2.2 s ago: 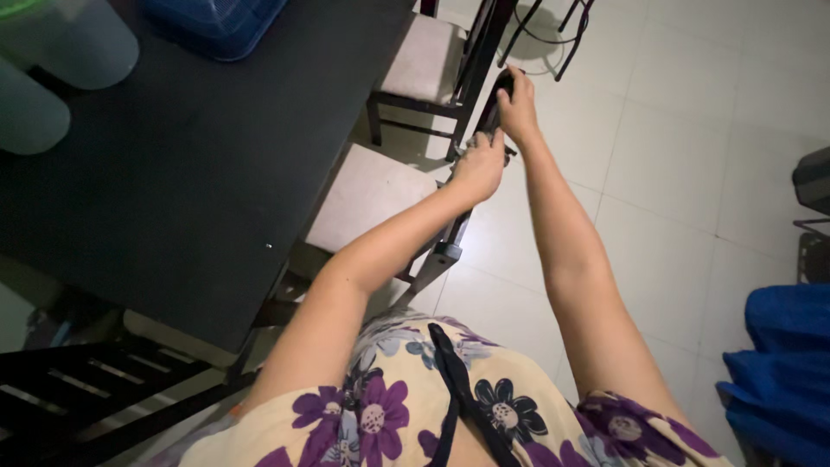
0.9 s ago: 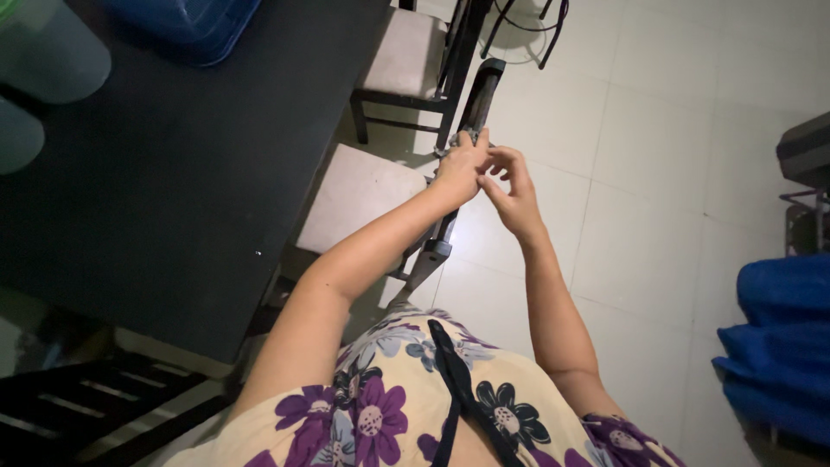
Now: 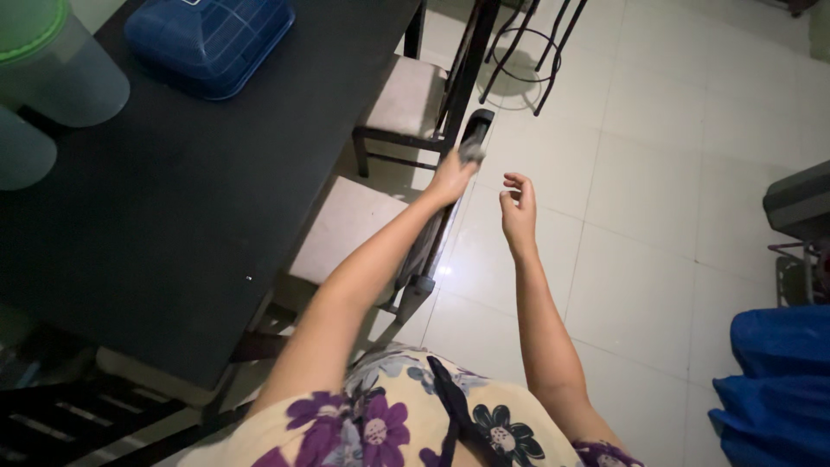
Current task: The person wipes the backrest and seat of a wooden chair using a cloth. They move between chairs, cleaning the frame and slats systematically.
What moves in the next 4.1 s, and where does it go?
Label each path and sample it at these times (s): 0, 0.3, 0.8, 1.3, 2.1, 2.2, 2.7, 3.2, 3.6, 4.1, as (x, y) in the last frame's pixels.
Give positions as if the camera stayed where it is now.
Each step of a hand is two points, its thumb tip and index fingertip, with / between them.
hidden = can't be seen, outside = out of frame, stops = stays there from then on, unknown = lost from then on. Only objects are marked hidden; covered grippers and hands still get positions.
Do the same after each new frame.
small grey cloth: (471, 153) (456, 178) (475, 175) (480, 175) (473, 211) (462, 225) (474, 190) (474, 187) (473, 188) (474, 207)
left hand: (474, 164)/(470, 151) (462, 173)/(463, 190) (474, 185)/(473, 184) (481, 187)/(472, 165) (466, 219)/(463, 198) (459, 239)/(463, 221) (472, 197)/(468, 178) (479, 188)/(470, 179) (481, 194)/(471, 185) (470, 216)/(466, 199)
right hand: (503, 194)/(507, 178) (491, 129)/(501, 112) (489, 118)/(509, 99) (489, 111)/(508, 88) (475, 130)/(509, 95) (469, 136)/(497, 97) (465, 141)/(484, 105) (469, 144)/(483, 112) (465, 145)/(478, 115) (465, 146)/(474, 121)

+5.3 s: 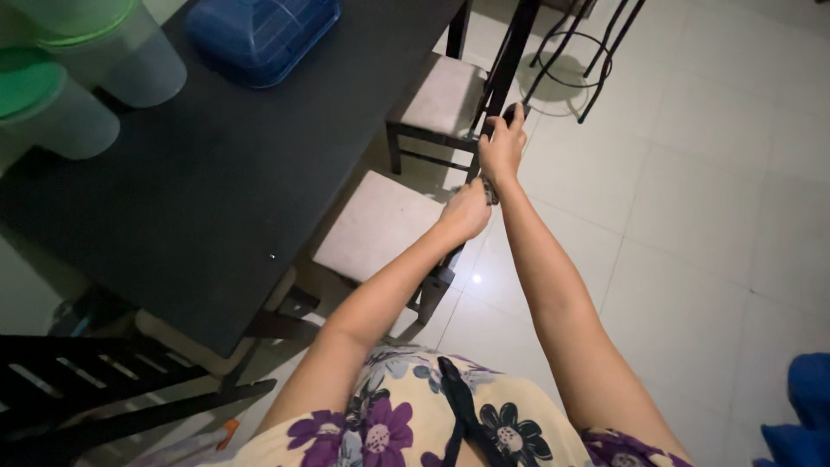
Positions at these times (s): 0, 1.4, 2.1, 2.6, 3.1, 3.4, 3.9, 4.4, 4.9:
small grey cloth: (486, 192) (456, 220) (500, 139) (469, 218) (456, 240) (473, 180) (483, 192) (470, 205) (461, 215)
left hand: (483, 202)/(477, 188) (474, 213)/(469, 193) (515, 141)/(505, 147) (478, 236)/(472, 214) (455, 262)/(454, 226) (480, 187)/(486, 189) (486, 205)/(494, 189) (475, 212)/(475, 194) (465, 229)/(471, 226)
right hand: (483, 138)/(488, 122) (498, 105)/(516, 92) (508, 94)/(512, 95) (497, 120)/(523, 91) (499, 131)/(517, 101) (498, 136)/(516, 107) (505, 137)/(514, 110) (505, 132)/(510, 111) (502, 139)/(501, 126)

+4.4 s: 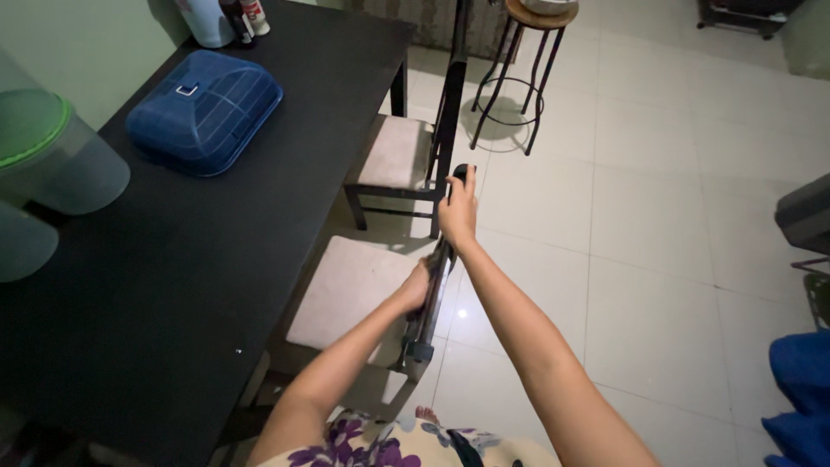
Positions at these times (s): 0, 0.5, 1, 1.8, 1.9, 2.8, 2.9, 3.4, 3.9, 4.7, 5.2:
small grey cloth: (429, 269) (422, 281) (410, 306) (414, 296) (421, 294) (419, 285) (407, 303) (405, 311) (408, 312) (423, 282) (420, 282)
left hand: (435, 275)/(432, 257) (428, 294)/(434, 289) (413, 319)/(413, 320) (417, 302)/(418, 309) (414, 296)/(416, 298) (420, 291)/(420, 306) (416, 301)/(415, 317) (416, 308)/(416, 324) (422, 313)/(420, 321) (422, 291)/(421, 303) (417, 294)/(420, 307)
right hand: (447, 199)/(447, 180) (445, 206)/(443, 193) (445, 210)/(441, 198) (444, 209)/(441, 199) (445, 208)/(442, 198) (442, 202)/(439, 192) stops

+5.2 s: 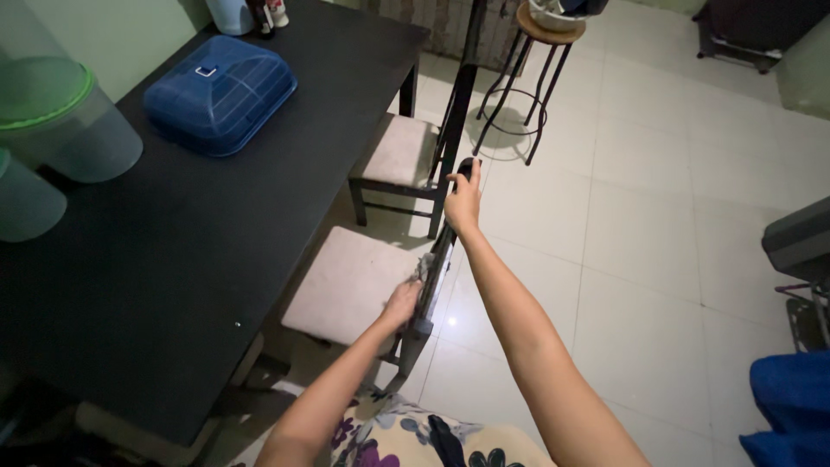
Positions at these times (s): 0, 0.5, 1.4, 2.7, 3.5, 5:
small grey cloth: (423, 269) (425, 269) (425, 275) (435, 255) (435, 250) (426, 262)
left hand: (419, 281)/(421, 294) (418, 286)/(421, 298) (425, 284)/(427, 290) (442, 263)/(447, 256) (445, 248)/(448, 252) (443, 268)/(447, 266)

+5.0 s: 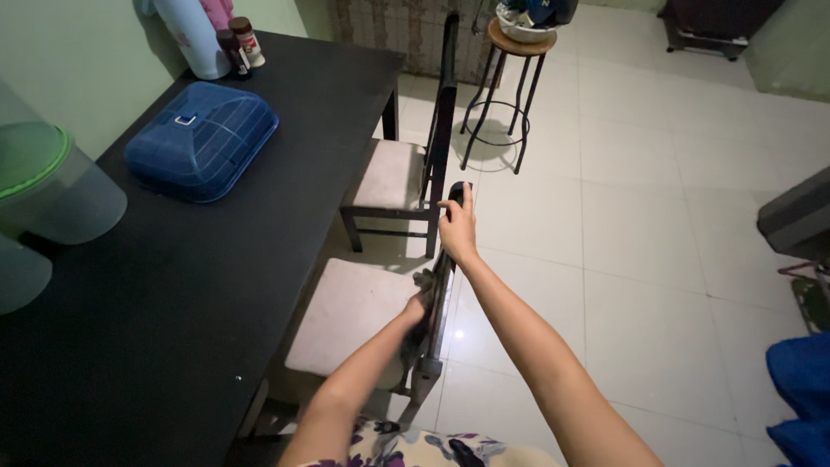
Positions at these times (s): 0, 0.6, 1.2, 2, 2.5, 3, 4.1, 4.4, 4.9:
small grey cloth: (424, 284) (421, 302) (421, 306) (424, 289) (426, 288) (426, 287) (408, 324) (416, 313) (422, 313)
left hand: (441, 290)/(446, 287) (433, 305)/(442, 292) (439, 300)/(445, 292) (435, 296)/(437, 291) (436, 291)/(438, 284) (435, 286)/(432, 289) (418, 326)/(414, 343) (413, 315)/(419, 328) (420, 316)/(424, 312)

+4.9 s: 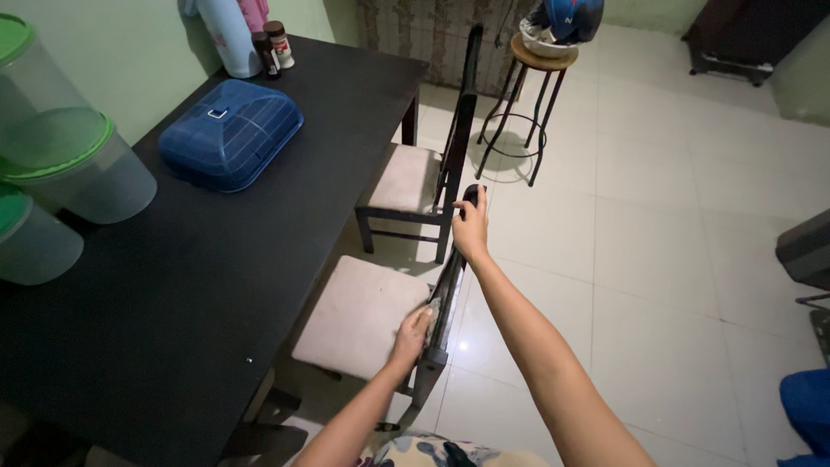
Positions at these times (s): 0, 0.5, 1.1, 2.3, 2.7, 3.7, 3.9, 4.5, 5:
small grey cloth: (431, 313) (427, 316) (422, 322) (425, 313) (430, 312) (426, 313) (416, 337) (432, 307) (428, 310)
left hand: (428, 315)/(433, 312) (428, 316)/(431, 321) (424, 325)/(425, 333) (431, 316)/(432, 317) (429, 318)/(431, 320) (430, 318)/(433, 323) (423, 332)/(423, 333) (431, 323)/(434, 323) (433, 315)/(435, 316)

